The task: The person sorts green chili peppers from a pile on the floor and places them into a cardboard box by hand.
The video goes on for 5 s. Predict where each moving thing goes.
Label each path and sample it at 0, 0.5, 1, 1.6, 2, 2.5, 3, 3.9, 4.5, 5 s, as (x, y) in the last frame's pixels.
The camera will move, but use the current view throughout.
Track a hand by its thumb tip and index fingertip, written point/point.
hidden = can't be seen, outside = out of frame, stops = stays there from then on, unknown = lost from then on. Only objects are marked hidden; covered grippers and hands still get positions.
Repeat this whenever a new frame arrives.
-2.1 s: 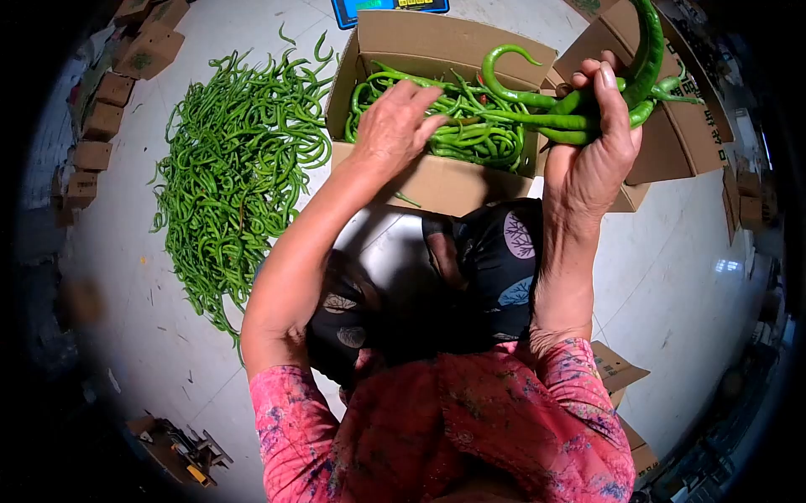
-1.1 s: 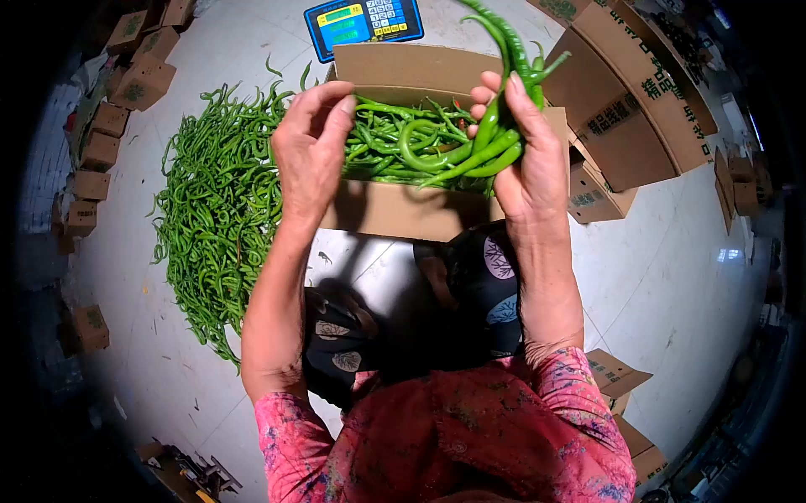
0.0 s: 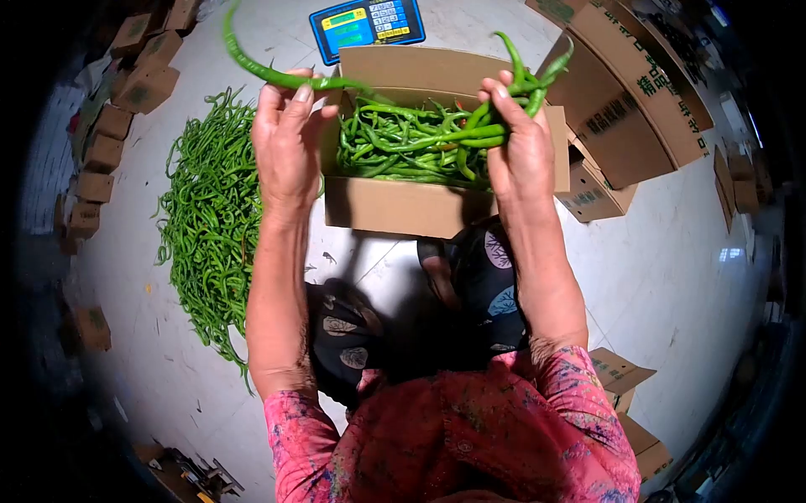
bunch of green chilies: (504, 111) (399, 179) (435, 153) (479, 114) (494, 114) (455, 130) (390, 177) (467, 119) (490, 118) (473, 122)
long curved green chili: (290, 80) (431, 105) (461, 114) hidden hidden hidden hidden hidden hidden hidden
long curved green chili: hidden hidden hidden hidden (378, 136) (351, 112) (454, 126) hidden hidden hidden
curled green chili: hidden hidden hidden hidden hidden hidden hidden (427, 117) (354, 112) (376, 91)
long wrinkled green chili: hidden hidden hidden hidden hidden hidden hidden (497, 69) (515, 67) (493, 66)
left hand: (305, 87)/(308, 71) (415, 123)/(420, 109) (449, 125)/(457, 117) (431, 122)/(430, 115) (359, 88)/(368, 86) (342, 92)/(344, 102) (435, 113)/(440, 119) (424, 120)/(425, 115) (336, 81)/(348, 71) (371, 104)/(373, 88)
right hand: (496, 89)/(498, 74) (387, 179)/(360, 155) (427, 146)/(398, 128) (484, 94)/(469, 81) (494, 91)/(494, 81) (436, 129)/(423, 105) (379, 201)/(356, 176) (451, 113)/(455, 83) (494, 91)/(479, 84) (470, 99)/(457, 88)

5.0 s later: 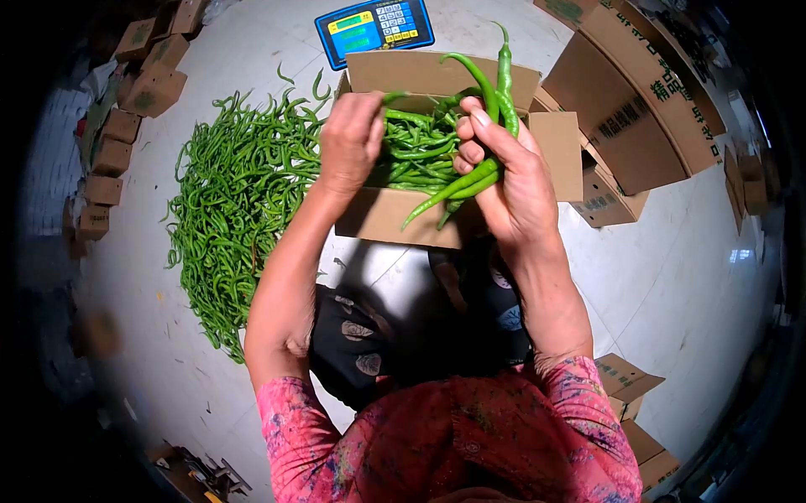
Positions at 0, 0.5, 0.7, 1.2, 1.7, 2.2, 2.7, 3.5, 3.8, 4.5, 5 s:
bunch of green chilies: (485, 138) (479, 136) (491, 134) (484, 137) (470, 142) (473, 138) (435, 135) (352, 195) (356, 182) (407, 127) (407, 128)
curled green chili: (384, 101) (361, 126) (363, 122) (355, 108) (357, 133) hidden hidden hidden hidden hidden hidden
long wrinkled green chili: (505, 78) (491, 74) (507, 74) (496, 75) (473, 78) (481, 77) (422, 78) (320, 135) (329, 115) (403, 89) (300, 65)
left hand: (379, 114)/(381, 98) (361, 150)/(357, 152) (360, 146)/(360, 141) (344, 123)/(348, 124) (366, 140)/(371, 146) (376, 141)/(373, 149) (430, 229)/(425, 230) (416, 260)/(422, 256) (414, 220)/(423, 213) (407, 198)/(401, 165) (320, 126)/(311, 111)
right hand: (482, 114)/(467, 100) (474, 121)/(457, 105) (486, 118)/(468, 103) (477, 120)/(459, 106) (465, 126)/(443, 116) (467, 122)/(450, 110) (423, 150)/(412, 133) (336, 232)/(329, 200) (340, 217)/(333, 196) (401, 136)/(388, 128) (397, 146)/(384, 136)

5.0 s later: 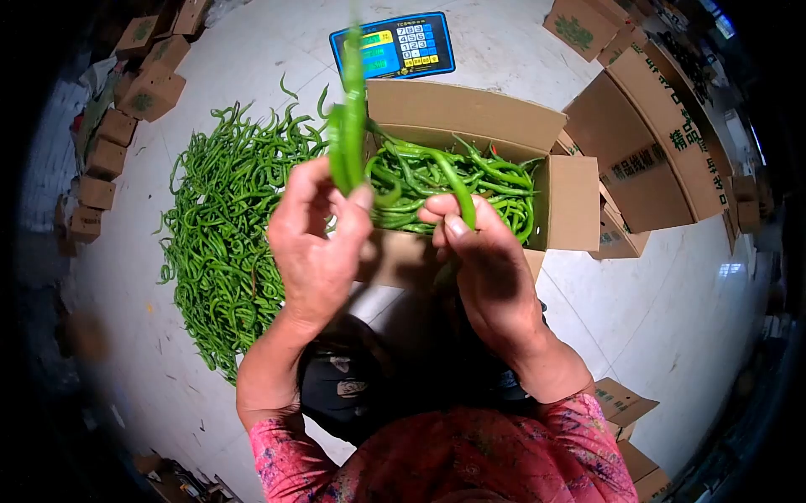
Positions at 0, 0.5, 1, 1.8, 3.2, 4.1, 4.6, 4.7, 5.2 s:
bunch of green chilies: (461, 201) (381, 268) (365, 309) (342, 338) (343, 351) (346, 352) (352, 350) (352, 351) (356, 345)
long wrinkled green chili: (354, 126) (455, 144) (455, 144) (455, 144) (455, 144) (453, 146) (541, 154) (535, 154) (530, 152)
left hand: (363, 192)/(349, 169) (443, 278)/(444, 264) (452, 305)/(457, 296) (444, 310)/(450, 304) (448, 224)/(458, 210) (457, 193)/(456, 178) (484, 185)/(486, 169) (486, 187)/(484, 172) (486, 185)/(479, 171)
right hand: (451, 224)/(432, 205) (393, 294)/(374, 288) (369, 332)/(355, 320) (356, 358)/(347, 350) (360, 370)/(333, 356) (364, 373)/(346, 357) (371, 373)/(350, 354) stops

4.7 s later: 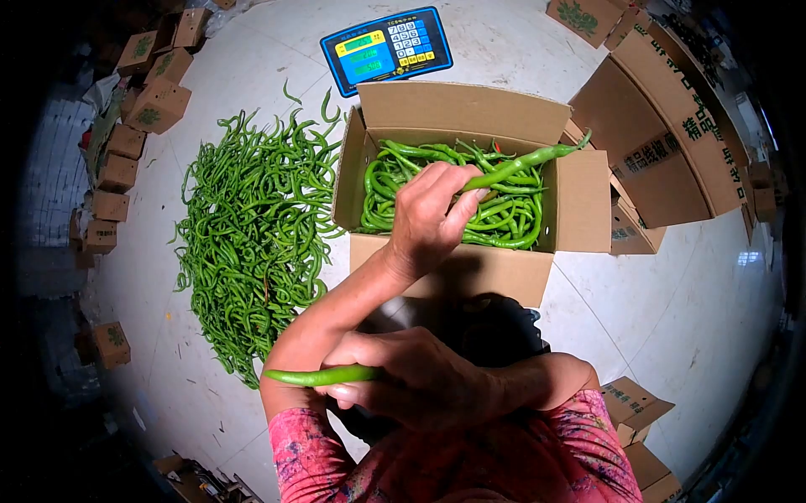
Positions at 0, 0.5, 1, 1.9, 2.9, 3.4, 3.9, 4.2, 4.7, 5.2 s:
open cardboard box of green chilies: (456, 189) (456, 189) (456, 189) (456, 189) (456, 189) (456, 189) (458, 197) (452, 220) (436, 227) (435, 235)
bunch of green chilies: (327, 376) (333, 370) (362, 304) hidden hidden hidden hidden hidden hidden hidden
long wrinkled green chili: (501, 172) (494, 170) (438, 156) (265, 273) hidden hidden hidden hidden hidden hidden
left hand: (479, 194)/(475, 178) (478, 192)/(471, 178) (427, 163)/(415, 143) (297, 254)/(306, 248) (393, 360)/(396, 333) (414, 349)/(413, 331) (443, 283)/(441, 274) (389, 262)/(385, 250) (366, 262)/(363, 244) (369, 289)/(371, 272)
right hand: (345, 400)/(326, 378) (345, 394)/(328, 375) (368, 329)/(353, 322) (415, 257)/(400, 225) (490, 242)/(482, 238) (604, 182)/(630, 157) (583, 209)/(578, 197) (558, 290)/(555, 283) (478, 399)/(468, 390) (527, 216)/(532, 214)

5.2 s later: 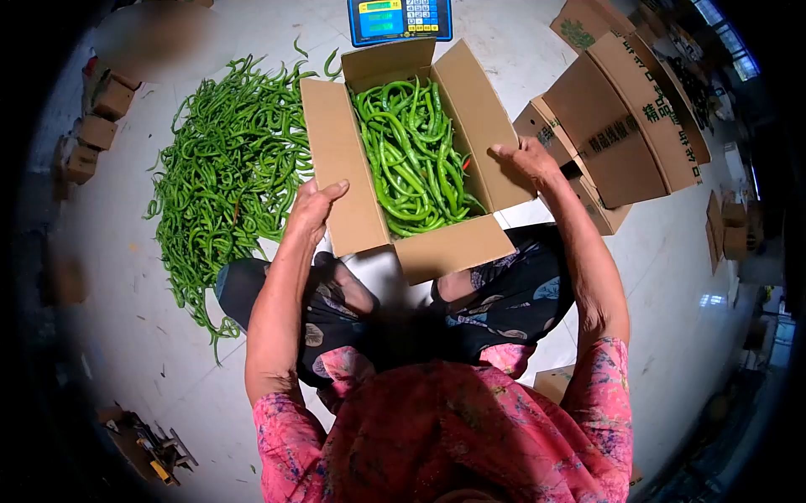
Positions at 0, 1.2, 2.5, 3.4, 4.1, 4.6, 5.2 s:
left hand: (345, 183)/(348, 174) (358, 175)/(355, 159) (339, 160)/(338, 146) (317, 141)/(310, 113) (433, 153)/(438, 142) (433, 157)/(428, 142) (442, 174)/(440, 150)
right hand: (494, 149)/(498, 155) (503, 158)/(507, 168) (488, 172)/(491, 185) (497, 145)/(506, 119) (495, 114)/(487, 104) (508, 120)/(501, 110) (490, 135)/(490, 125)

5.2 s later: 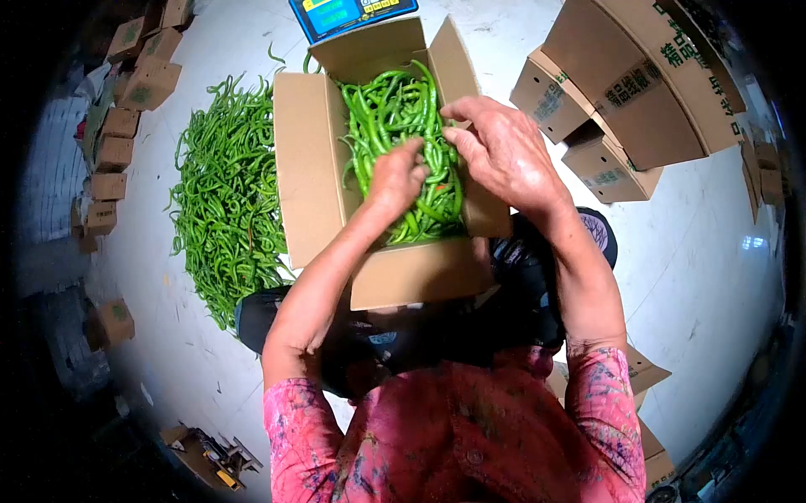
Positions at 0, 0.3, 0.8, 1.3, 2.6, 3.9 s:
left hand: (431, 173)/(424, 144) (365, 135)/(353, 121) (400, 161)/(401, 130) (427, 110)/(421, 104) (409, 85)/(395, 81) (360, 185)/(362, 176)
right hand: (458, 132)/(458, 115) (452, 180)/(452, 173) (431, 191)/(437, 185) (427, 204)/(432, 195) (436, 214)/(439, 203) (452, 204)/(449, 197)

